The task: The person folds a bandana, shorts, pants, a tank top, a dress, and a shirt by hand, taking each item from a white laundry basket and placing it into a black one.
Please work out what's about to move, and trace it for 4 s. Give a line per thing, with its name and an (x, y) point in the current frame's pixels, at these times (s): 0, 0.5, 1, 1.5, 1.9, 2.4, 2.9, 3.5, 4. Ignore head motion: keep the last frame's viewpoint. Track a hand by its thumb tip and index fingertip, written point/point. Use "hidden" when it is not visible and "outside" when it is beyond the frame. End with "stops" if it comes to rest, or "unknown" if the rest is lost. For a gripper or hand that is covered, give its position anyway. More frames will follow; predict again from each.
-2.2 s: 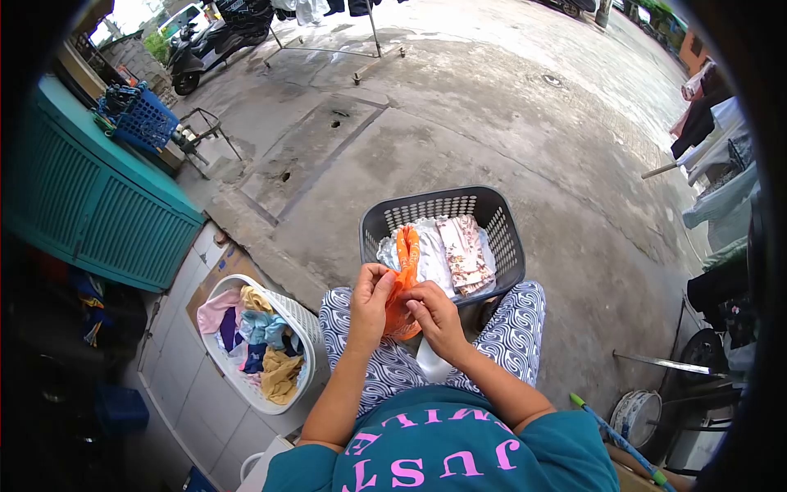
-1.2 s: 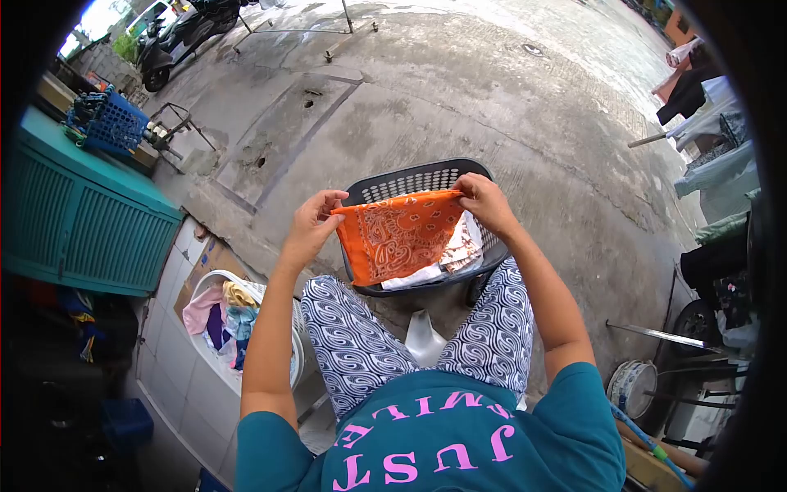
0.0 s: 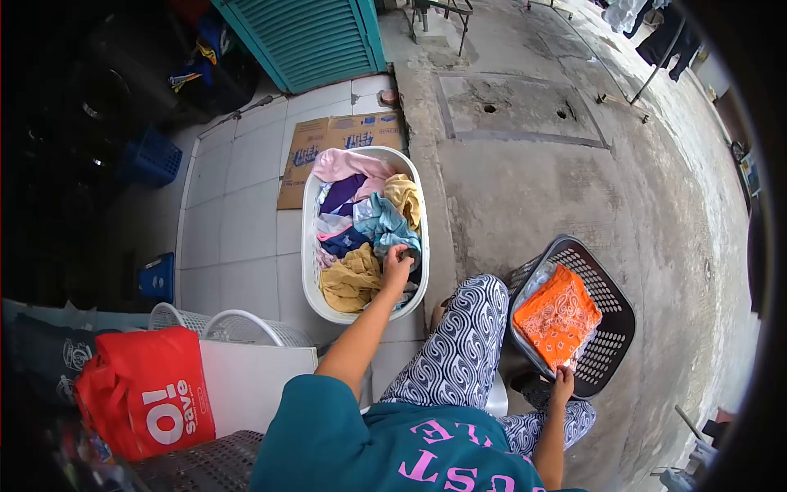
light blue printed pants: (386, 225) (400, 211) (489, 347) (478, 347) (633, 396) (721, 395) hidden hidden hidden
left hand: (408, 258)/(403, 245) (424, 227)/(420, 222) (440, 398)/(458, 382) (504, 305)/(513, 291) (649, 315)/(652, 298) unknown
right hand: (559, 371)/(558, 369) (574, 323)/(572, 315) (517, 337)/(505, 334) (499, 362)/(506, 348) (648, 375)/(654, 347) unknown

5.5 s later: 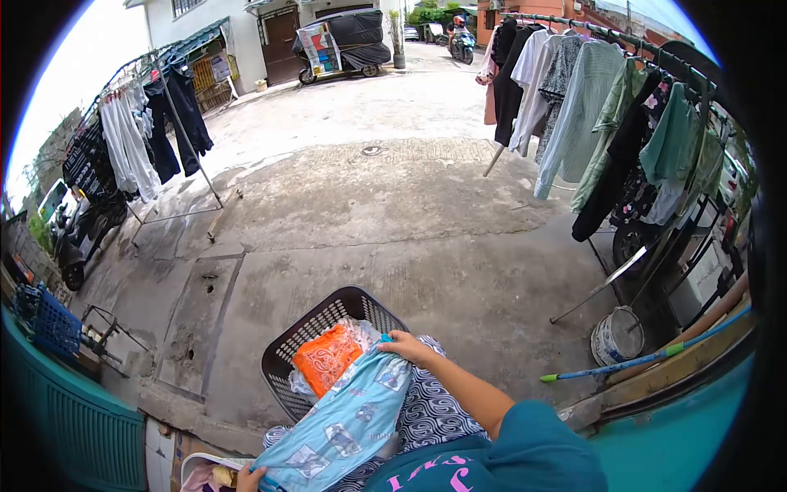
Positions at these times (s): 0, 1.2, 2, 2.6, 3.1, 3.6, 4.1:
light blue printed pants: (344, 424) (353, 428) (319, 394) (322, 371) (319, 365) stops
pale yellow leggings: (223, 475) (223, 475) (223, 475) (223, 475) (227, 481) (238, 480) (234, 479)
left hand: (260, 468)/(261, 462) (286, 474)/(289, 472) (288, 426)/(275, 412) (266, 457)/(258, 449) (263, 484)/(259, 482) (253, 489)/(250, 486) (247, 479)/(250, 478)
right hand: (377, 346)/(380, 343) (385, 345)/(387, 347) (303, 386)/(284, 369) (343, 402)/(343, 394) (335, 403)/(332, 402) (302, 410)/(298, 411) (288, 421)/(283, 421)

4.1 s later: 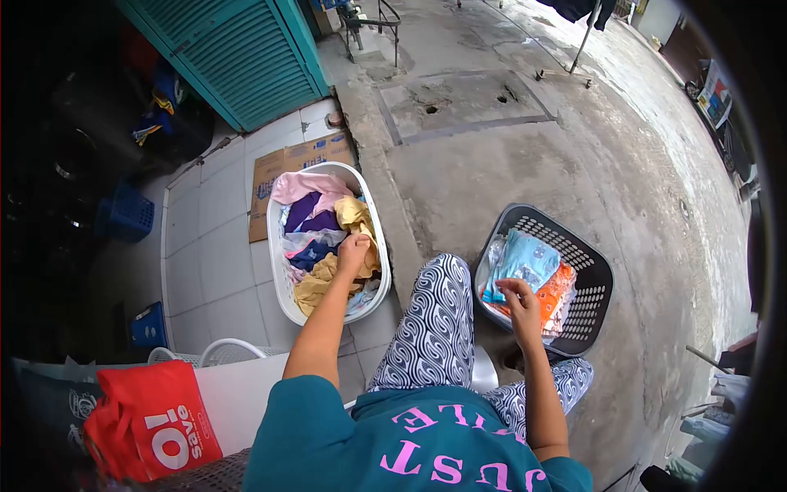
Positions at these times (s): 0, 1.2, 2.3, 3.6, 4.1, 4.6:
pale yellow leggings: (357, 228) (548, 218) (576, 147) (605, 136) (638, 169) (646, 205)
left hand: (368, 244)/(369, 245) (528, 199)/(538, 195) (557, 30)/(554, 30) (652, 29)/(628, 16) unknown
right hand: (502, 290)/(499, 284) (624, 209)/(620, 204) (682, 137)/(679, 132) (716, 111)/(709, 105) unknown

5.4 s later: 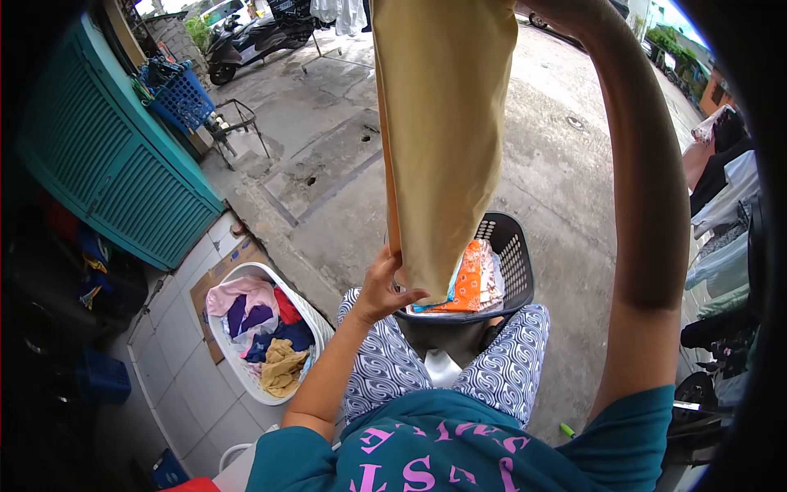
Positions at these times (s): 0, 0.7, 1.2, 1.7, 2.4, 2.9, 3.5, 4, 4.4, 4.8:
pale yellow leggings: (440, 141) (413, 290) (416, 305) (440, 291) (485, 211) (452, 261) (463, 273) stops
khaki cuffed pants: (282, 365) (282, 365) (282, 365) (282, 365) (282, 365) (282, 365) (282, 365) (282, 365) (278, 364) (224, 320)
left hand: (425, 289)/(416, 251) (301, 300)/(305, 291) (316, 306)/(321, 306) (439, 273)/(436, 273) (365, 295)/(368, 288) (375, 308)/(372, 298) (374, 307)/(372, 298) (307, 314)/(297, 306) (285, 367)/(283, 358) (203, 293)/(199, 282)
right hand: outside (510, 244)/(509, 251) (504, 266)/(501, 269) (444, 285)/(450, 276) (506, 217)/(501, 206) (464, 236)/(458, 227) (456, 318)/(461, 318) (457, 315)/(460, 315) (461, 309)/(461, 309) (421, 282)/(416, 282)

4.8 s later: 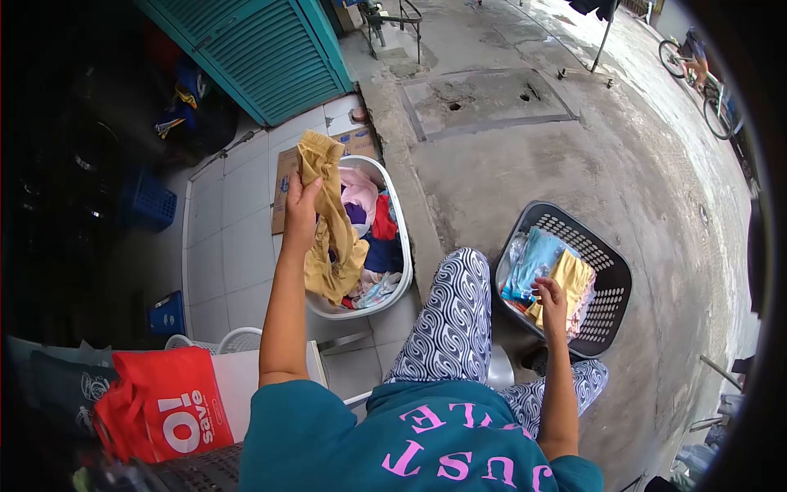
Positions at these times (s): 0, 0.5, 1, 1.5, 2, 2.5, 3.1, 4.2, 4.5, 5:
khaki cuffed pants: (330, 221) (538, 315) (518, 309) (504, 314) (687, 196) (635, 230) (664, 198) (686, 289) (710, 264) (584, 323)
left hand: (316, 179)/(316, 162) (540, 456)/(545, 447) (523, 250)/(526, 236) (490, 299)/(510, 284) unknown
right hand: (541, 286)/(536, 281) (567, 292)/(535, 287) (573, 272)/(536, 267) (539, 342)/(539, 307) unknown

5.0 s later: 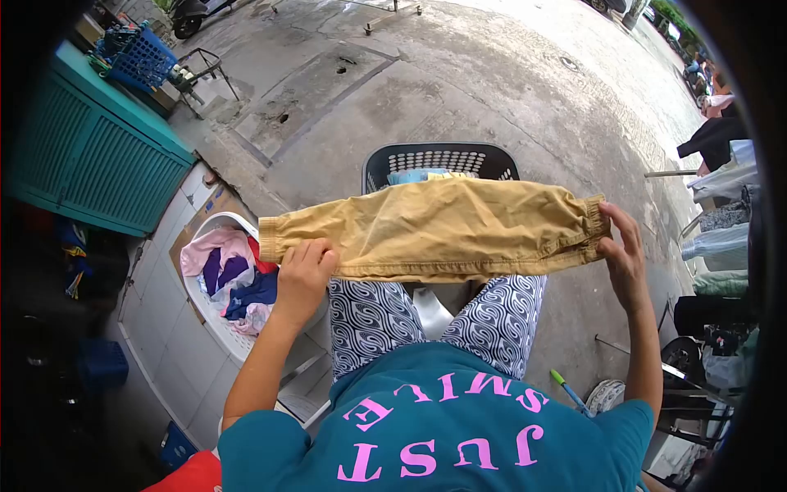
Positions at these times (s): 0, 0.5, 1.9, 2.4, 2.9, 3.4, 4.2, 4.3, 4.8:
khaki cuffed pants: (430, 230) (488, 285) (481, 288) (466, 292) (485, 230) (456, 229) (403, 198) (403, 196) (374, 199)
left hand: (330, 265)/(331, 258) (366, 290)/(366, 280) (343, 288)/(328, 255) (328, 272)/(329, 265) (385, 223)/(374, 208) (438, 291)/(437, 253) (351, 248)/(351, 237) (350, 247)/(349, 237) (347, 246)/(342, 235)
right hand: (602, 244)/(604, 241) (556, 283)/(554, 274) (509, 260)/(507, 245) (546, 303)/(540, 299) (531, 242)/(536, 237) (465, 259)/(474, 236) (401, 243)/(408, 233) (405, 236)/(409, 228) (388, 251)/(389, 246)

